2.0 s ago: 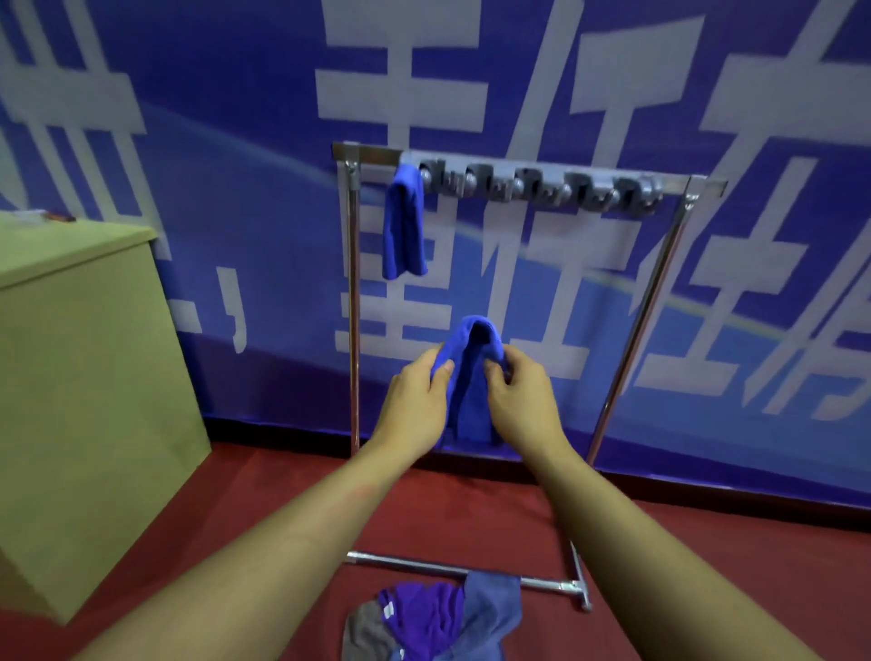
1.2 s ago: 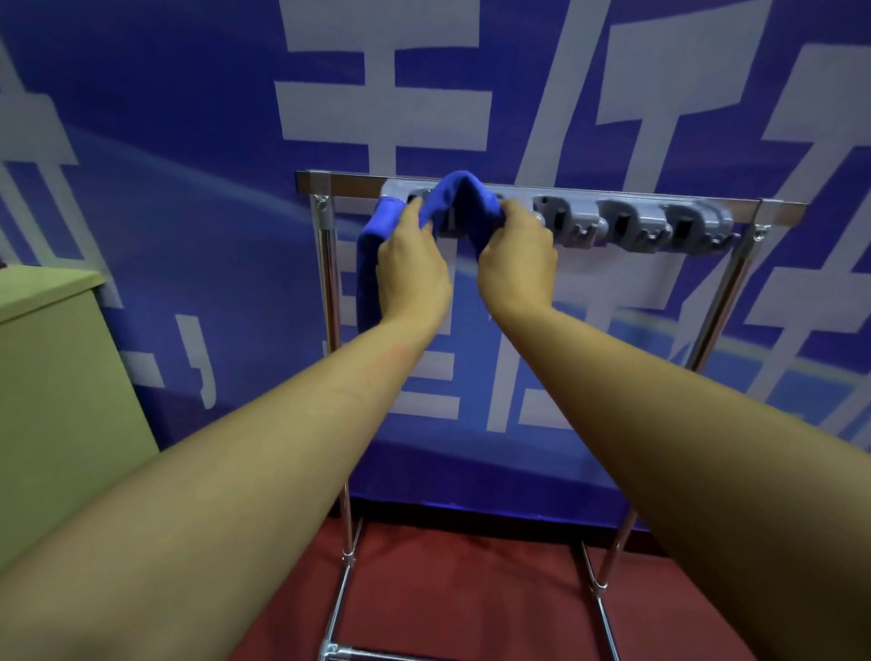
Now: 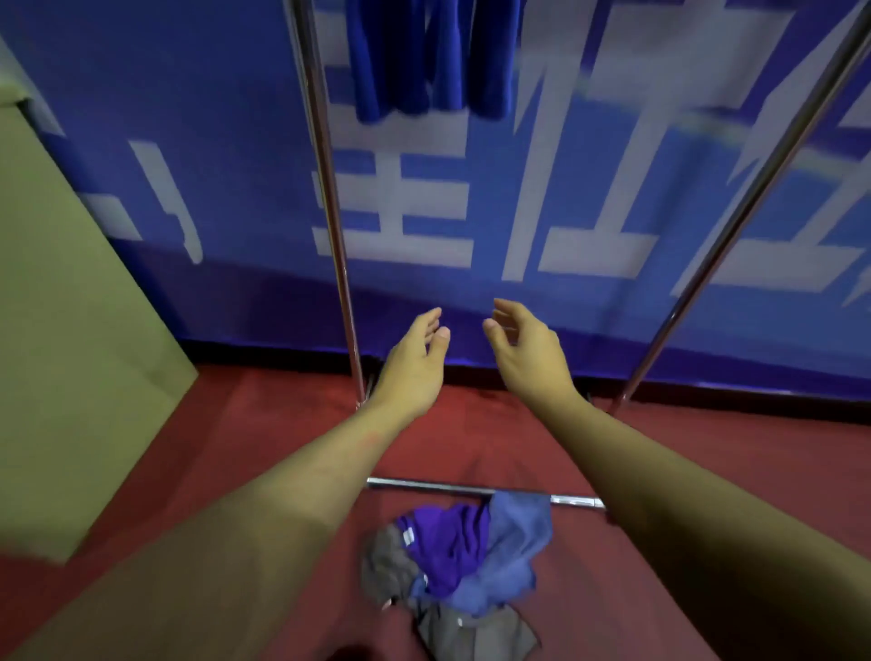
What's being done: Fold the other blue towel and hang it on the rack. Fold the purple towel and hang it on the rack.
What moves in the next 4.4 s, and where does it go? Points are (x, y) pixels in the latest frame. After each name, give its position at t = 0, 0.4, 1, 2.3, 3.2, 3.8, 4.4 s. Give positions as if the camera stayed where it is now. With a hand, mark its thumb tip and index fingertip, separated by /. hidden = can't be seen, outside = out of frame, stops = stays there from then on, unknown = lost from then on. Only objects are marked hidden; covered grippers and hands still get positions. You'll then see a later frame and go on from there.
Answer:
purple towel: (445, 542) (445, 542) (442, 541) (461, 489) (456, 520) (438, 529) (460, 518)
left hand: (444, 331)/(439, 312) (429, 480)/(424, 465) (442, 566)/(428, 562) (430, 485)/(442, 485) (430, 470)/(451, 475) (388, 451)/(396, 460) (360, 481)/(387, 473)
right hand: (487, 322)/(495, 304) (474, 491)/(485, 476) (451, 558)/(473, 587) (458, 457)/(442, 456) (481, 463)/(470, 447) (526, 494)/(519, 498) (583, 466)/(553, 472)

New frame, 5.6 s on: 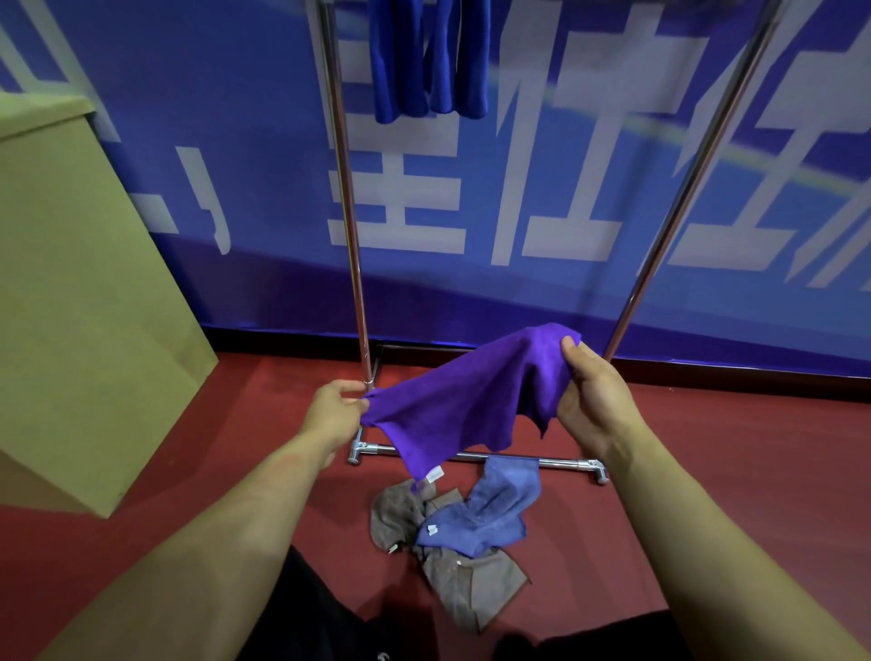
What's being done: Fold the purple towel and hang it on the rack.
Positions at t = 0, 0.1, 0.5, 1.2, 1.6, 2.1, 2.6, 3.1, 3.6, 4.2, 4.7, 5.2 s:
purple towel: (470, 393) (470, 392) (472, 397) (474, 377) (475, 365) (478, 377) (467, 383) (469, 396) (467, 400) (467, 394) (469, 384) (407, 455)
left hand: (363, 406)/(364, 392) (359, 403)/(370, 405) (349, 363)/(353, 350) (351, 340)/(353, 328) (343, 326)/(346, 313) (343, 317)/(343, 295) (367, 360)/(343, 305) (362, 360)/(355, 332) (392, 395)/(385, 364) (383, 375)/(382, 377) (377, 345)/(379, 341) (446, 411)/(442, 395)
right hand: (561, 347)/(540, 343) (559, 346)/(540, 338) (575, 346)/(567, 354) (596, 334)/(595, 330) (593, 332)/(607, 313) (604, 330)/(618, 306) (558, 375)/(580, 321) (577, 365)/(586, 343) (543, 406)/(552, 369) (555, 389)/(561, 390) (562, 397)/(559, 388) (529, 414)/(526, 396)

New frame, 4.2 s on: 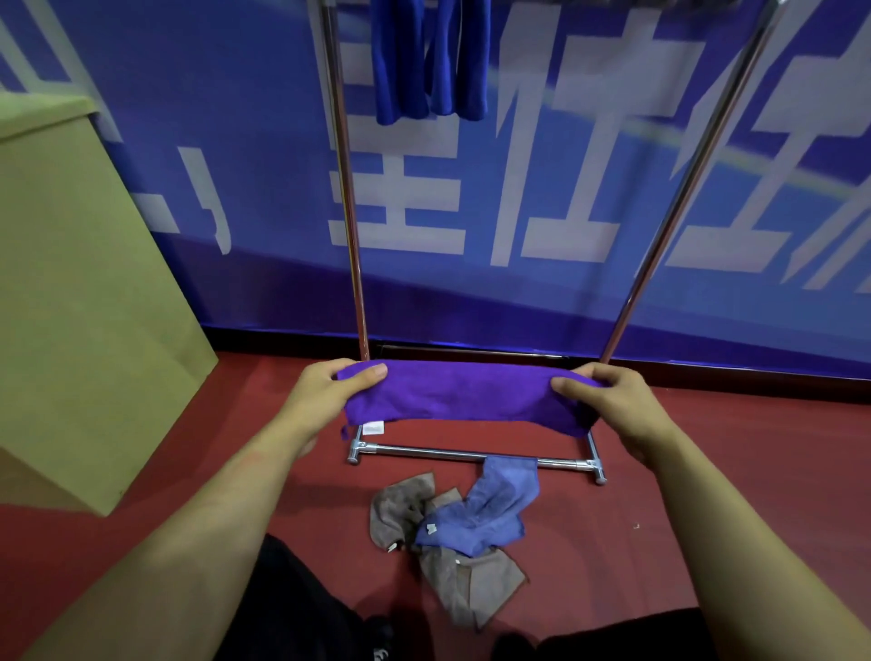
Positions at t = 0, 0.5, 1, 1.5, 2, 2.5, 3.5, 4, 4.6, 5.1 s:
purple towel: (467, 393) (468, 382) (406, 451) (447, 471) (424, 457) (426, 448) (455, 419) (448, 410) (470, 376) (481, 378)
left hand: (383, 373)/(382, 375) (378, 343)/(380, 340) (445, 409)/(442, 393) (457, 405)/(454, 387) (393, 355)/(387, 350) (414, 417)/(423, 416) (449, 362)/(459, 378) (434, 351)/(445, 365) (473, 371)/(485, 372) (466, 385)/(476, 367)
right hand: (554, 387)/(559, 388) (561, 395)/(558, 387) (528, 412)/(524, 394) (471, 466)/(459, 412) (446, 477)/(433, 453) (438, 422)/(427, 396) (467, 381)/(475, 352) (458, 380)/(445, 383) (482, 364)/(464, 373) (489, 380)/(478, 369)

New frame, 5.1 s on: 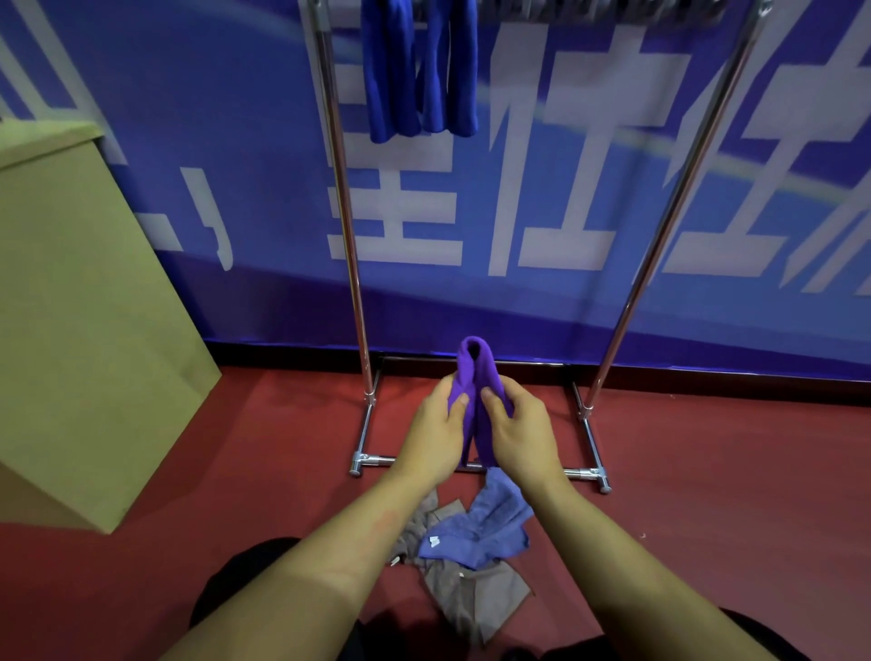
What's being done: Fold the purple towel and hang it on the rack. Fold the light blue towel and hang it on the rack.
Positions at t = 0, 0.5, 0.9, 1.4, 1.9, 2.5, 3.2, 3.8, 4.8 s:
purple towel: (476, 388) (511, 260) (552, 9) outside (514, 49) (512, 63) stops
light blue towel: (485, 526) (485, 526) (485, 526) (485, 526) (485, 526) (485, 526) (485, 526) (470, 467) (457, 403)
left hand: (463, 396)/(472, 378) (468, 263)/(479, 238) (498, 3)/outside (487, 10)/outside (485, 97)/(493, 83) (469, 223)/(462, 207) (430, 473)/(424, 467) (444, 535)/(433, 529) (469, 487)/(458, 488)
right hand: (485, 390)/(474, 380) (543, 281)/(533, 259) (597, 40)/(576, 9) (575, 27)/outside (525, 82)/(516, 87) (499, 215)/(506, 208) (471, 487)/(478, 479) (459, 537)/(468, 527) (469, 464)/(467, 478)

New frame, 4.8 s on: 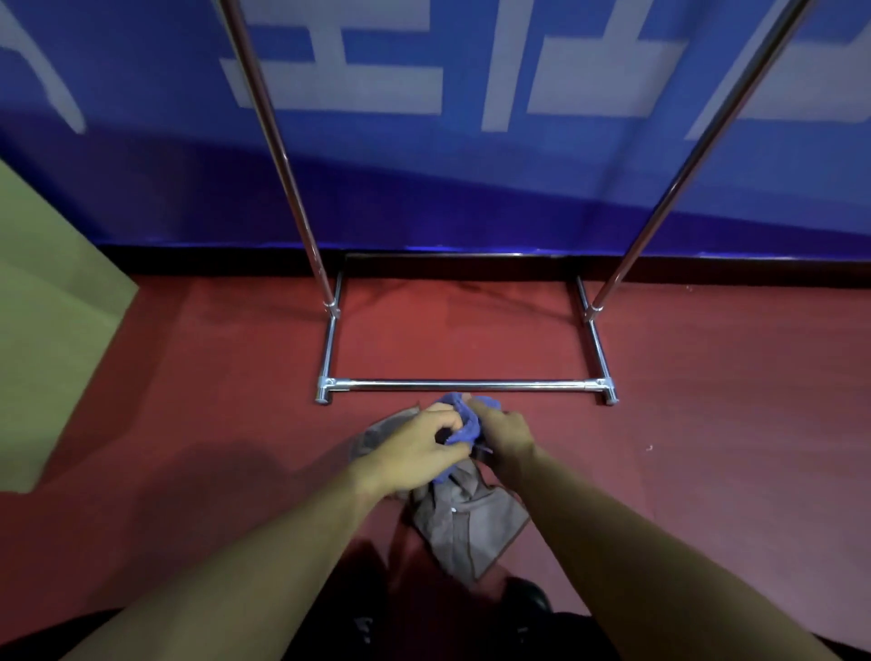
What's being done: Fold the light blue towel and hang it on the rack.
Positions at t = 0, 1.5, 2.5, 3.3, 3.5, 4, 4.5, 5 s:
light blue towel: (465, 425) (423, 363) (443, 342) (455, 333) (457, 338) (460, 313) (467, 315) (461, 327)
left hand: (466, 447)/(450, 450) (383, 344)/(403, 383) (269, 309)/(274, 293) (258, 279)/(257, 273) (262, 281)/(267, 280) (265, 279)/(254, 260) (293, 284)/(248, 212) (301, 303)/(258, 222)
right hand: (463, 406)/(460, 422) (518, 241)/(415, 269) (590, 285)/(562, 275) (639, 256)/(624, 253) (652, 252)/(629, 260) (638, 264)/(639, 239) (638, 276)/(674, 202) (617, 297)/(640, 230)

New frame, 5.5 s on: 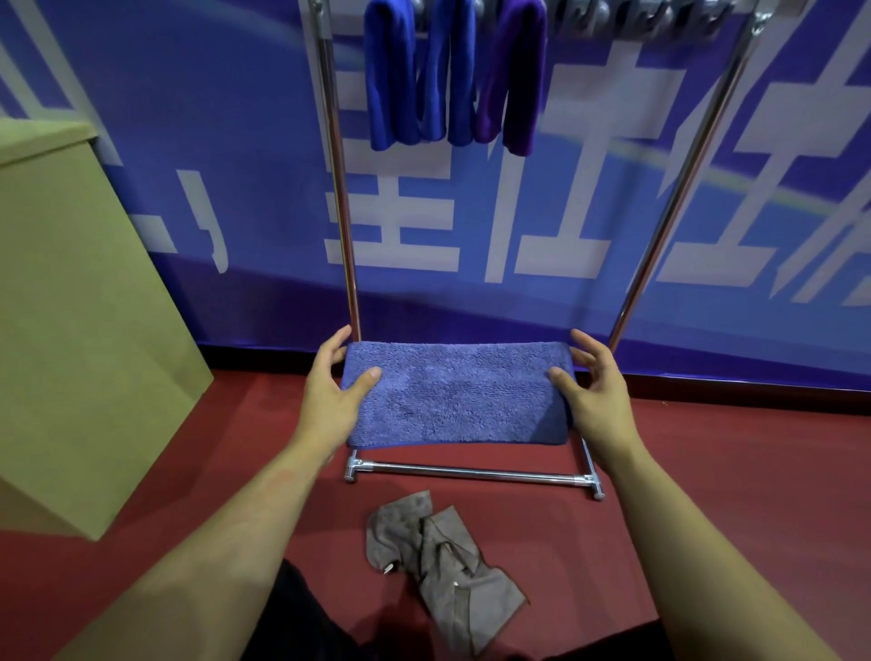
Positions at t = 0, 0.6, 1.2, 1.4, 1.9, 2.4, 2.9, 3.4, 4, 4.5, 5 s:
light blue towel: (459, 394) (459, 410) (462, 417) (458, 411) (455, 399) (422, 446) (418, 472) (422, 463) (435, 462) (457, 422) (435, 430)
left hand: (378, 373)/(351, 330) (388, 390)/(385, 375) (400, 411)/(395, 402) (387, 395)/(381, 390) (378, 372)/(377, 370) (419, 393)/(406, 367) (438, 390)/(428, 376) (380, 355)/(370, 353) (424, 434)/(433, 441) (444, 420)/(460, 432) (430, 371)/(440, 378)
right hand: (550, 371)/(570, 335) (526, 395)/(536, 372) (526, 403)/(534, 402) (524, 394)/(535, 403) (525, 393)/(543, 398) (505, 441)/(514, 426) (443, 464)/(446, 424) (432, 476)/(428, 441) (443, 412)/(440, 385) (456, 403)/(473, 356) (453, 397)/(463, 369)

